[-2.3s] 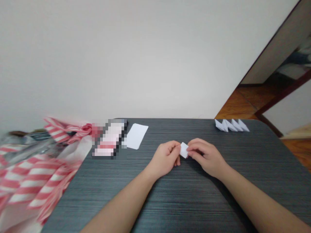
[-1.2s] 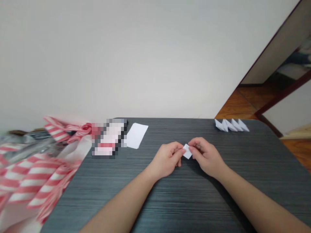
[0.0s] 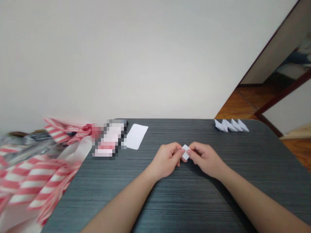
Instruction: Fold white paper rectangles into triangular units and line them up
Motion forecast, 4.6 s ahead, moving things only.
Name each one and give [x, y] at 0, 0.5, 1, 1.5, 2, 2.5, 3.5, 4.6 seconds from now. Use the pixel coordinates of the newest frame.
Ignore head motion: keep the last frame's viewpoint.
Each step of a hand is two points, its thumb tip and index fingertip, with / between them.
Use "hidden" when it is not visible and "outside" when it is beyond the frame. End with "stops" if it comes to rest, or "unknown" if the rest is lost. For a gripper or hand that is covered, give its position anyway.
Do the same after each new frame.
left hand: [185, 150]/[184, 160] [185, 150]/[184, 162] [185, 151]/[183, 163] [184, 149]/[181, 159] [182, 147]/[180, 157] [183, 148]/[181, 158] [185, 149]/[184, 156] [183, 145]/[184, 157]
right hand: [187, 152]/[189, 159] [188, 151]/[190, 158] [187, 152]/[190, 160] [188, 150]/[192, 159] [190, 149]/[192, 158] [192, 150]/[195, 158] [190, 152]/[195, 160] [192, 151]/[188, 152]

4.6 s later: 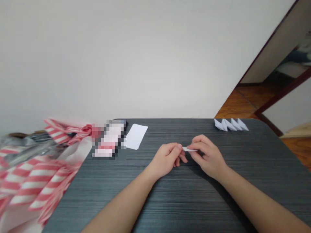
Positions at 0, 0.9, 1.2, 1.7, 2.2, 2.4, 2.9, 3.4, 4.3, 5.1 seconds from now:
left hand: [182, 144]/[184, 157] [185, 148]/[184, 160] [185, 149]/[184, 159] [187, 152]/[187, 162] [185, 152]/[186, 162] [186, 153]/[186, 163] [185, 151]/[184, 161] [186, 152]/[184, 163] [185, 152]/[181, 163] [185, 151]/[182, 162]
right hand: [191, 151]/[187, 151] [188, 156]/[185, 157] [188, 154]/[189, 158] [189, 150]/[191, 154] [187, 150]/[190, 157] [188, 150]/[192, 158] [190, 151]/[187, 154] [188, 151]/[192, 159] [188, 151]/[191, 158] [187, 152]/[192, 161]

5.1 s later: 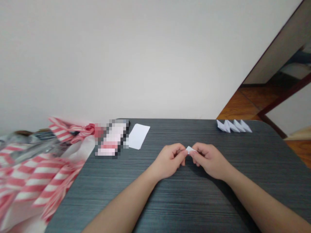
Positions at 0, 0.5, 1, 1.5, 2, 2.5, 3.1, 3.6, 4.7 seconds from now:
left hand: [187, 152]/[184, 162] [187, 151]/[185, 160] [190, 154]/[190, 156] [187, 152]/[192, 152] [190, 156]/[193, 156] [189, 153]/[191, 156] [187, 153]/[190, 153] [185, 154]/[185, 146] [187, 150]/[185, 157]
right hand: [190, 153]/[195, 161] [190, 152]/[195, 162] [191, 150]/[194, 160] [189, 153]/[190, 157] [188, 155]/[190, 160] [188, 156]/[191, 160] [190, 153]/[189, 151] [192, 151]/[187, 152] [187, 157]/[191, 165]

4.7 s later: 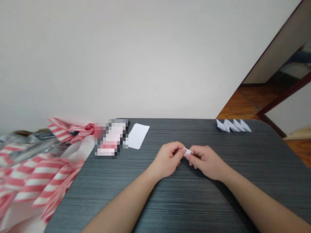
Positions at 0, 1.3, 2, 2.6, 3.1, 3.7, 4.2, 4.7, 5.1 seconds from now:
left hand: [187, 150]/[185, 157] [186, 149]/[184, 157] [187, 151]/[185, 160] [186, 150]/[185, 160] [186, 150]/[185, 159] [186, 151]/[186, 158] [186, 151]/[185, 157] [184, 150]/[184, 156] [181, 146]/[182, 152]
right hand: [187, 156]/[191, 164] [187, 155]/[192, 164] [188, 154]/[193, 163] [187, 153]/[192, 162] [188, 153]/[192, 160] [189, 153]/[191, 160] [188, 154]/[189, 162] [188, 154]/[192, 162] [191, 150]/[192, 156]

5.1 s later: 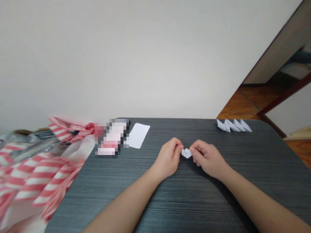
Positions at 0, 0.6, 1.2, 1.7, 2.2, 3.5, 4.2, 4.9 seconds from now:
small folded white paper: [187, 153] [187, 147] [188, 146] [187, 147] [186, 149] [187, 152] [187, 150] [189, 149]
left hand: [181, 145]/[182, 151] [183, 146]/[185, 145] [183, 146]/[182, 149] [184, 150]/[185, 153] [187, 151]/[187, 157] [188, 155]/[187, 159] [187, 150]/[184, 160] [185, 148]/[183, 155]
right hand: [192, 150]/[192, 155] [194, 146]/[194, 149] [195, 145]/[194, 147] [189, 152]/[186, 152] [191, 150]/[190, 154] [189, 155]/[190, 161] [191, 152]/[194, 158] [191, 152]/[193, 157]

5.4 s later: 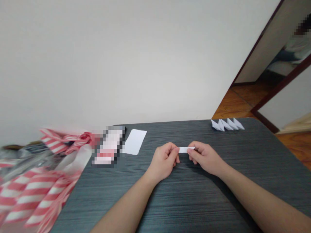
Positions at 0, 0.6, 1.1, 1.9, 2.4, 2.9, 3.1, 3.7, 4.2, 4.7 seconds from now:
left hand: [179, 148]/[178, 158] [180, 152]/[179, 162] [179, 150]/[179, 157] [183, 154]/[185, 152] [186, 157]/[189, 156] [185, 155]/[186, 156] stops

